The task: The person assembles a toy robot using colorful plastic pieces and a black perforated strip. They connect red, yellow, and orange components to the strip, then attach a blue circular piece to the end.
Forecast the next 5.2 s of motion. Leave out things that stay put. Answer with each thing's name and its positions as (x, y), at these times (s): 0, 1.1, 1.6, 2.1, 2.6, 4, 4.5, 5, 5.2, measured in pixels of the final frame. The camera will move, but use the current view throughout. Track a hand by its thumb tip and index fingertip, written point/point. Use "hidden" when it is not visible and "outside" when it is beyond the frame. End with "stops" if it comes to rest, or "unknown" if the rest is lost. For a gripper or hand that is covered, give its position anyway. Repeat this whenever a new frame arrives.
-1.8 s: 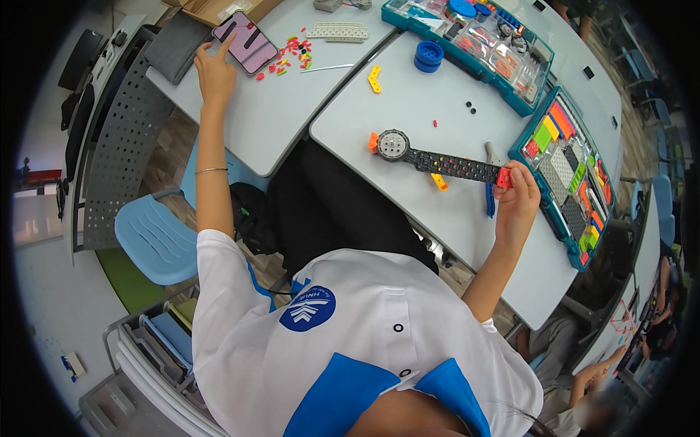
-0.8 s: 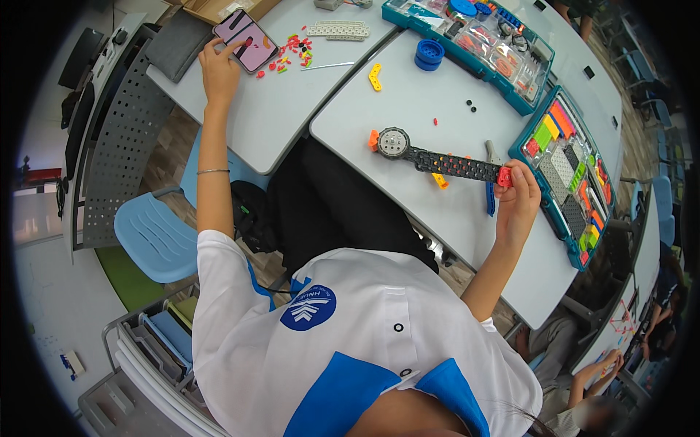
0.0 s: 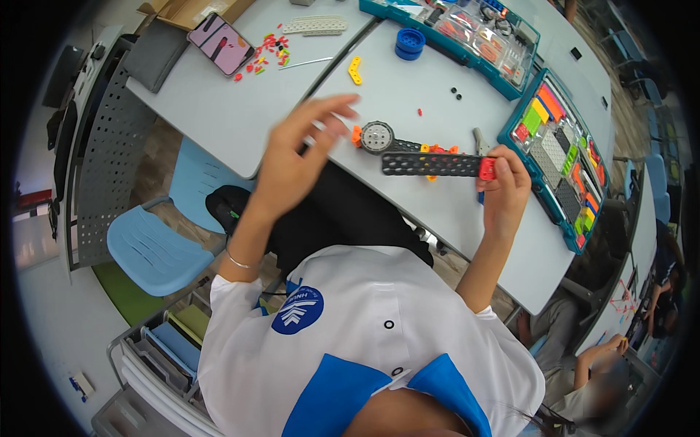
black perforated strip with red block: (437, 165) (326, 132) (326, 141) (333, 139) (336, 138) (350, 116) stops
yellow angled beam: (354, 70) (354, 70) (375, 75) (402, 98) (382, 127) (404, 101) (391, 122) (387, 115) (391, 115)
left hand: (339, 122)/(351, 100) (295, 133)/(298, 122) (295, 139)/(303, 132) (297, 129)/(313, 122) (292, 117)/(321, 112) (355, 122)/(369, 111) (374, 133)/(373, 110) (371, 132)/(369, 116) (371, 133)/(369, 116)
right hand: (498, 159)/(488, 153) (363, 73)/(367, 56) (371, 80)/(371, 67) (399, 100)/(406, 90) (371, 134)/(379, 123) (400, 96)/(403, 92) (377, 124)/(391, 121) (438, 77)/(434, 76) (436, 84)/(433, 81)

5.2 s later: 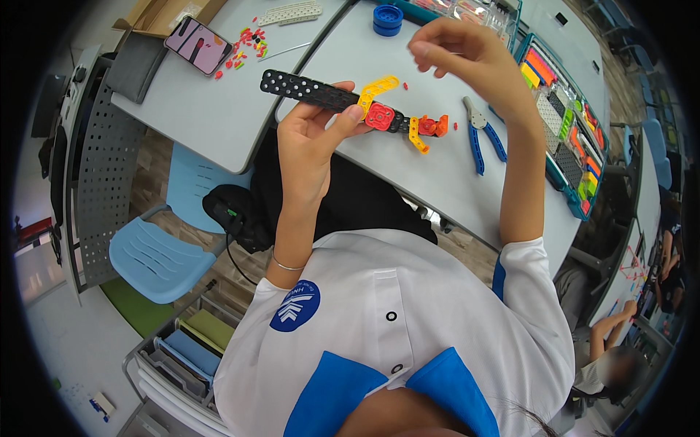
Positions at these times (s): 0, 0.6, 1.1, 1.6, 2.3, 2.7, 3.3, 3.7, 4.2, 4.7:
black perforated strip with red block: (331, 96) (322, 96) (326, 94) (333, 102) (338, 56) (338, 64) (328, 87) (350, 83) (358, 75) (316, 102)
yellow angled beam: (374, 90) (359, 82) (359, 75) (376, 75) (457, 24) (454, 25) (470, 38) (449, 81) (455, 144) (435, 103)
toy assembly with gray wheel and orange ends: (404, 125) (404, 125) (404, 125) (404, 125) (404, 125) (404, 125) (404, 125) (404, 125) (404, 125) (382, 117)
small red pin: (405, 86) (405, 86) (403, 85) (393, 77) (470, 34) (467, 34) (480, 49) (456, 88) hidden hidden
left hand: (355, 110)/(352, 94) (344, 104)/(340, 87) (343, 98)/(342, 84) (360, 97)/(355, 85) (344, 53)/(354, 48) (336, 64)/(344, 55) (307, 86)/(310, 77) (330, 75)/(336, 69) (340, 65)/(347, 61) (311, 111)/(337, 105)
right hand: (416, 53)/(414, 51) (444, 79)/(449, 74) (404, 86)/(409, 82) (400, 85)/(374, 60) (475, 35)/(465, 16) (471, 34)/(463, 16) (487, 56)/(476, 32) (457, 90)/(456, 76) (466, 152)/(460, 139) (451, 113)/(441, 99)

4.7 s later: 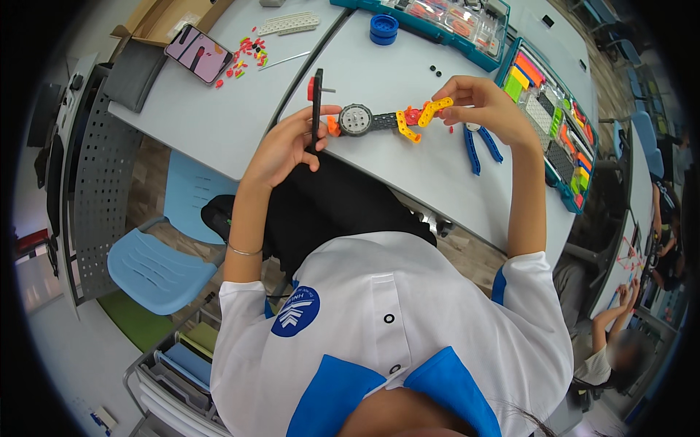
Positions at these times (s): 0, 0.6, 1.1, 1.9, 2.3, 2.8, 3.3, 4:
black perforated strip with red block: (317, 109) (416, 158) (373, 129) (362, 82) (383, 92) (379, 95) (366, 80) (373, 93)
yellow angled beam: (432, 108) (353, 66) (385, 37) (439, 31) (421, 68) (413, 68) (399, 50) (377, 61)
toy assembly with gray wheel and orange ends: (384, 121) (381, 115) (400, 117) stops
small red pin: hidden hidden hidden hidden hidden (423, 74) (409, 59) (382, 69)
left hand: (313, 118)/(338, 112) (399, 157)/(408, 148) (352, 118)/(355, 115) (363, 91)/(365, 92) (408, 96)/(410, 94) (398, 107)/(398, 100) (377, 93)/(386, 82) (358, 71)/(379, 72)
right hand: (447, 116)/(437, 104) (362, 66)/(354, 60) (395, 43)/(388, 30) (453, 40)/(444, 26) (435, 76)/(424, 62) (426, 78)/(417, 62) (414, 63)/(407, 44) (390, 73)/(382, 54)

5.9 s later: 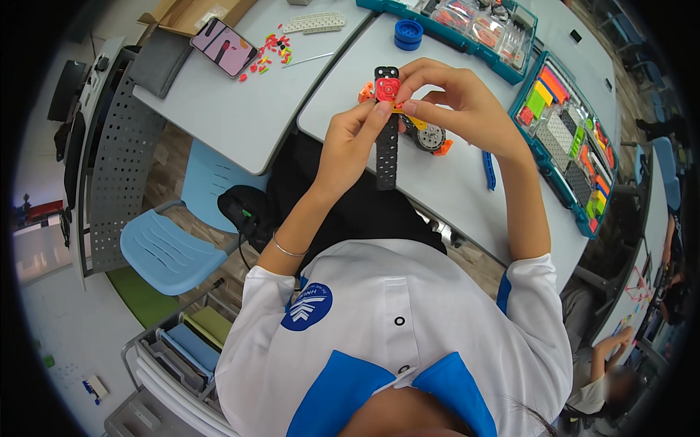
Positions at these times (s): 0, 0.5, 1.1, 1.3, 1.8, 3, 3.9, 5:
black perforated strip with red block: (387, 129) (385, 127) (366, 118) (363, 119) (366, 123) (351, 113) (361, 86) (391, 110)
yellow angled beam: (411, 116) (400, 101) (409, 106) (412, 107) (412, 107) (394, 93) (437, 72) (446, 118)
small red pin: (398, 105) (397, 100) (402, 91) hidden hidden hidden hidden hidden
left hand: (384, 102)/(403, 115) (378, 98)/(397, 107) (389, 104)/(388, 100) (389, 104)/(387, 99) (385, 102)/(393, 103) (380, 96)/(375, 95) (390, 70)/(384, 72) (427, 116)/(413, 103)
right hand: (408, 108)/(404, 104) (405, 100)/(401, 96) (412, 92)/(406, 90) (410, 99)/(403, 97) (411, 102)/(402, 99) (405, 96)/(387, 89) (446, 76)/(440, 63) (463, 129)/(466, 126)

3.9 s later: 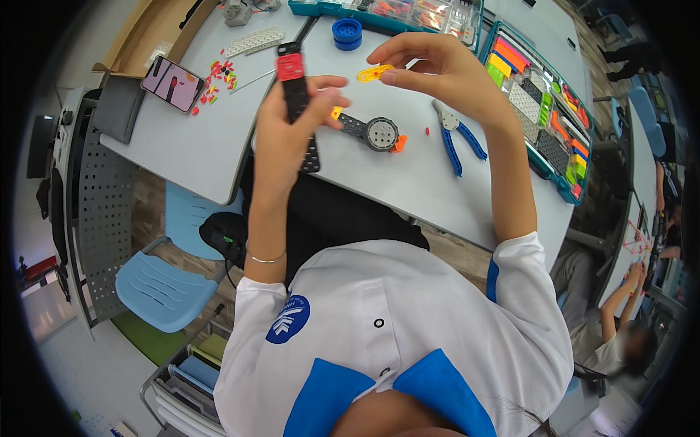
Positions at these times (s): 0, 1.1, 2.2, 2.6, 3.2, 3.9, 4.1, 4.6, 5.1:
black perforated strip with red block: (299, 107) (334, 124) (352, 136) (350, 136) (348, 135) (341, 134) (338, 135) (360, 138) (368, 134)
yellow angled beam: (374, 73) (392, 120) (413, 136) (407, 128) (415, 133) (397, 132) (411, 151) (391, 122) (376, 138)
small red pin: (428, 131) hidden (405, 125) hidden hidden hidden hidden hidden hidden
left hand: (323, 84)/(320, 86) (371, 122)/(355, 112) (394, 136)/(372, 129) (391, 130)/(370, 129) (394, 133)/(365, 131) (390, 137)/(358, 124) (388, 138)/(358, 126) (400, 139)/(379, 119) (370, 145)/(365, 119)
right hand: (384, 77)/(377, 63) (419, 124)/(423, 120) (408, 113)/(403, 121) (405, 109)/(401, 117) (407, 111)/(403, 123) (397, 127)/(393, 131) (394, 132)/(392, 139) (401, 131)/(391, 104) (384, 148)/(391, 133)

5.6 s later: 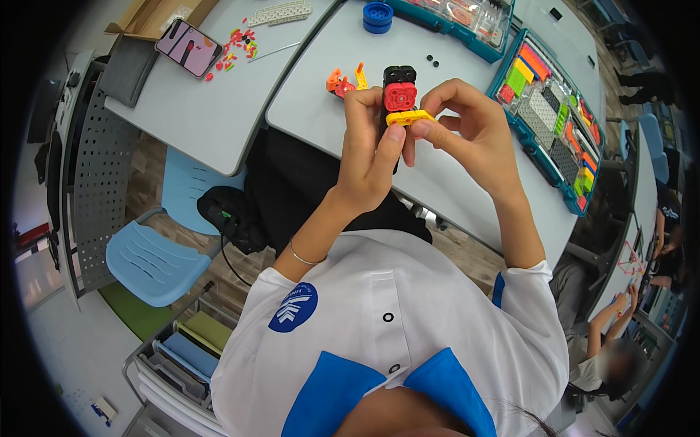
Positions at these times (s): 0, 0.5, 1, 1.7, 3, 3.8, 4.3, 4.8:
black perforated strip with red block: (399, 109) (418, 129) (439, 147) (351, 99) (363, 103) (350, 86) (341, 91) (350, 89)
yellow angled beam: (410, 117) (429, 107) (434, 118) (463, 96) (437, 108) (435, 104) (463, 80) (396, 94)
left hand: (400, 126)/(392, 97) (409, 123)/(403, 103) (390, 115)/(410, 121) (375, 107)/(367, 73) (350, 117)/(345, 91) (342, 107)/(321, 57) (340, 91)/(348, 79) (356, 87)/(359, 81)
right hand: (418, 127)/(425, 114) (429, 116)/(426, 101) (433, 127)/(428, 116) (459, 104)/(455, 90) (437, 117)/(430, 102) (434, 112)/(427, 95) (467, 90)/(452, 73) (400, 93)/(396, 85)

